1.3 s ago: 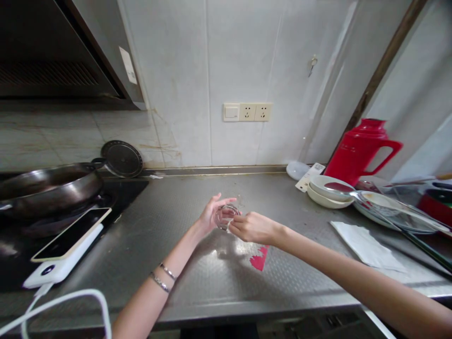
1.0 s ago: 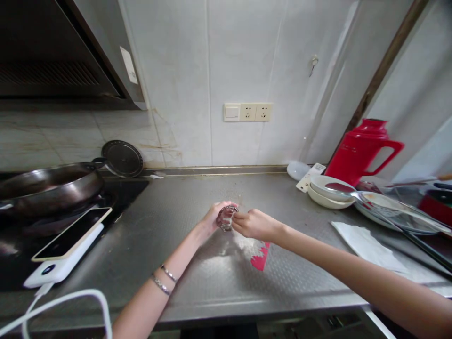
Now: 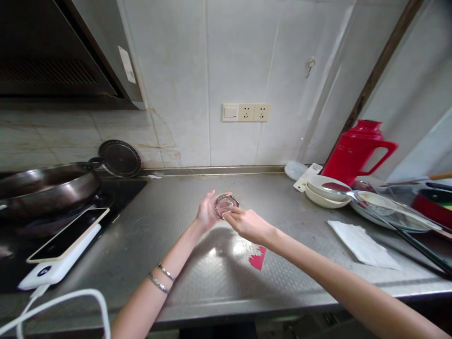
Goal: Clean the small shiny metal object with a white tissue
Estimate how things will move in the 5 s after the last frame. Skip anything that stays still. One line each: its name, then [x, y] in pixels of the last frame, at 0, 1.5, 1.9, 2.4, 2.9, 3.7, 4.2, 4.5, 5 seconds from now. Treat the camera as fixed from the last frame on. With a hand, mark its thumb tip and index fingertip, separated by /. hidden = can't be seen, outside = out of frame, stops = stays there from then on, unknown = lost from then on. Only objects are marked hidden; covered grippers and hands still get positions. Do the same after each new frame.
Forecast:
small shiny scalloped bowl: [226, 204] [223, 209] [226, 215] [231, 233] [233, 219] [223, 214] [225, 223] [224, 225] [225, 218]
small folded white tissue: [225, 215] [235, 205] [231, 207] hidden hidden [237, 192] [218, 208] [216, 210] [224, 204]
left hand: [216, 191]/[231, 195] [217, 193]/[227, 202] [226, 201]/[236, 215] [236, 214]/[239, 236] [229, 205]/[238, 215] [221, 203]/[230, 215] [226, 203]/[235, 225] [227, 204]/[235, 229] [224, 202]/[234, 219]
right hand: [232, 220]/[229, 224] [239, 203]/[235, 204] [247, 219]/[233, 217] unknown

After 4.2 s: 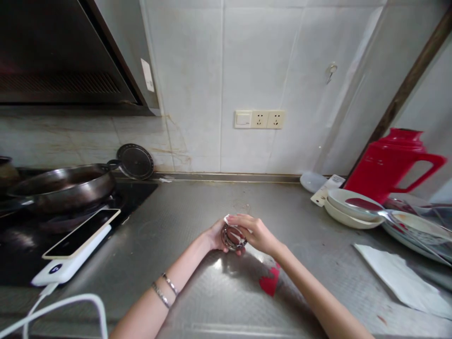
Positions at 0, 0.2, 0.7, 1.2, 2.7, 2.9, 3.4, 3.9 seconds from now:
small shiny scalloped bowl: [234, 236] [233, 238] [234, 230] [233, 226] [231, 218] [231, 218] [235, 231] [237, 227]
small folded white tissue: [227, 219] [224, 222] [233, 215] [237, 215] [223, 226] [224, 225] [227, 223] [237, 215]
left hand: [235, 214]/[244, 240] [237, 215]/[244, 244] [234, 212]/[244, 233] [230, 212]/[242, 226] [221, 212]/[231, 218] [224, 212]/[233, 219] [232, 213]/[245, 223] [229, 209]/[244, 225]
right hand: [237, 226]/[226, 223] [236, 232]/[223, 227] [246, 225]/[231, 220] [250, 224]/[235, 220] [237, 237]/[222, 230] [237, 237]/[221, 229] [241, 232]/[225, 228] [253, 223]/[236, 217]

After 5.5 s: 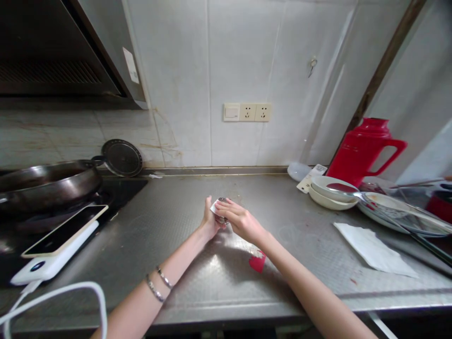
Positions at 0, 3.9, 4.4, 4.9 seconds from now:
small folded white tissue: [215, 207] [220, 203] [224, 206] [238, 200]
right hand: [229, 216]/[212, 212] [233, 210]/[219, 206] [234, 210]/[221, 209] [244, 197]/[239, 198]

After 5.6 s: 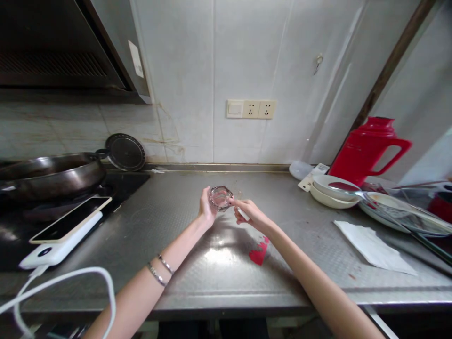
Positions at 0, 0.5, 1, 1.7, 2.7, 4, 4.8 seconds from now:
small shiny scalloped bowl: [221, 198] [229, 198] [232, 199] [224, 200] [226, 207] [228, 206] [226, 203]
small folded white tissue: [243, 214] [245, 207] [244, 202] [245, 199] [222, 198] [229, 195] [231, 192]
right hand: [229, 201]/[231, 210] [237, 195]/[237, 203] [232, 201]/[237, 205] [248, 199]/[243, 191] [232, 206]/[220, 201] [237, 199]/[227, 194] [238, 202]/[229, 194]

